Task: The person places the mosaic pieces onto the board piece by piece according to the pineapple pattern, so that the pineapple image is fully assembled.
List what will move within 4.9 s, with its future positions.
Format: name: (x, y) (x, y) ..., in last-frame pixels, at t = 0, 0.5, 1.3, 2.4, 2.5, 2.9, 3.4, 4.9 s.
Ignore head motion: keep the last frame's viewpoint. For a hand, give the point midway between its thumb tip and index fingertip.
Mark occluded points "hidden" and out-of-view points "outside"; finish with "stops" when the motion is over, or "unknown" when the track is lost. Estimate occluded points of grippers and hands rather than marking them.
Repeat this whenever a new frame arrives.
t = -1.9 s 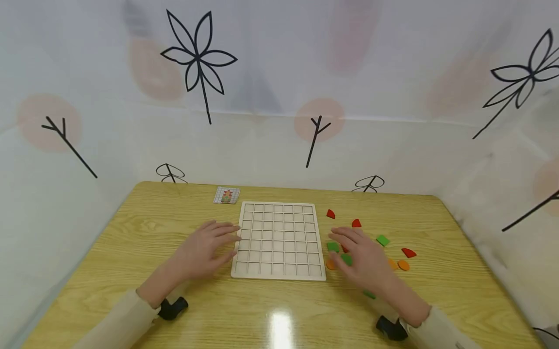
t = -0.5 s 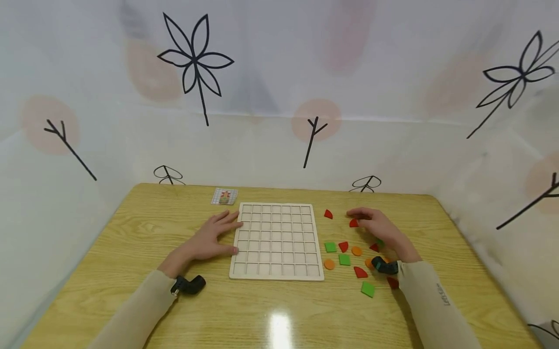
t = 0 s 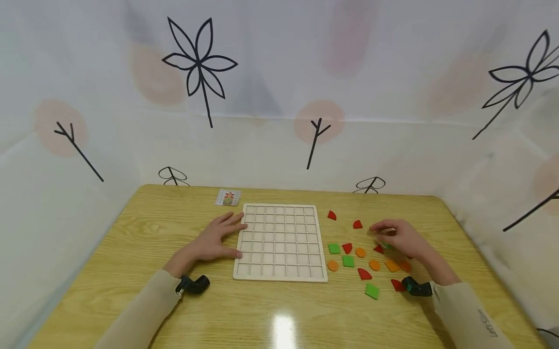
red triangle piece: (379, 249) (377, 249) (378, 245) (318, 215) (307, 216) (286, 215) (281, 217) (281, 220)
right hand: (385, 234) (388, 246) (390, 248) (330, 216) (319, 216) (298, 215) (292, 217) (293, 217)

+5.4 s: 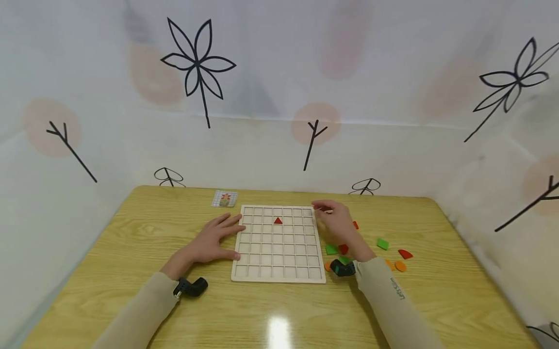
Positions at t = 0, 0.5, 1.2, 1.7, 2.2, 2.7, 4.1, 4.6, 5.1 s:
orange square piece: (390, 265) (390, 265) (390, 265) (388, 265) (391, 263) (385, 257) (286, 223) (279, 223) (277, 227)

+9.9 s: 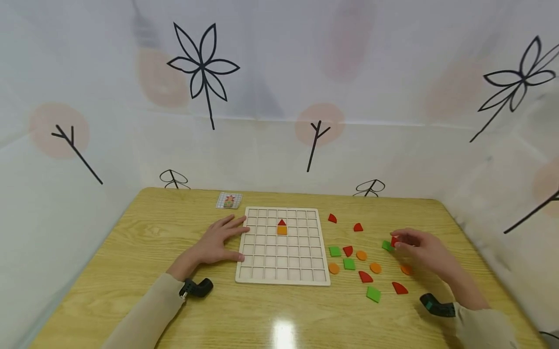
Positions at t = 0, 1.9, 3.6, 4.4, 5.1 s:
red quarter-circle piece: (395, 240) (297, 227) (291, 230) stops
right hand: (405, 242) (310, 225) (332, 219) (368, 225) (369, 226)

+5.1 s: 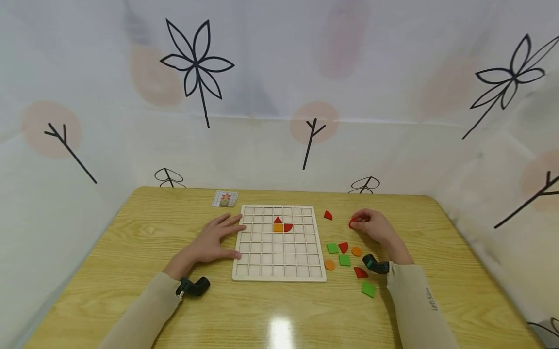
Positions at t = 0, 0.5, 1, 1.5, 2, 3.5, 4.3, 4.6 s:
red quarter-circle piece: (354, 222) (352, 221) (347, 212) (312, 212) (278, 219) (268, 227) stops
right hand: (364, 222) (367, 219) (361, 210) (324, 212) (289, 218) (280, 225) (299, 212) (329, 212)

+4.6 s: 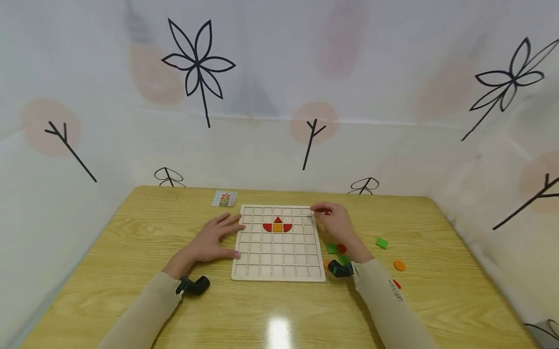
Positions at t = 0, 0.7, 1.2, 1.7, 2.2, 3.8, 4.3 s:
orange circle piece: (356, 252) (356, 252) (355, 251) (356, 246) (352, 234) (278, 232) (277, 237)
right hand: (328, 212) (364, 245) (366, 251) (370, 247) (365, 236) (292, 232) (290, 236)

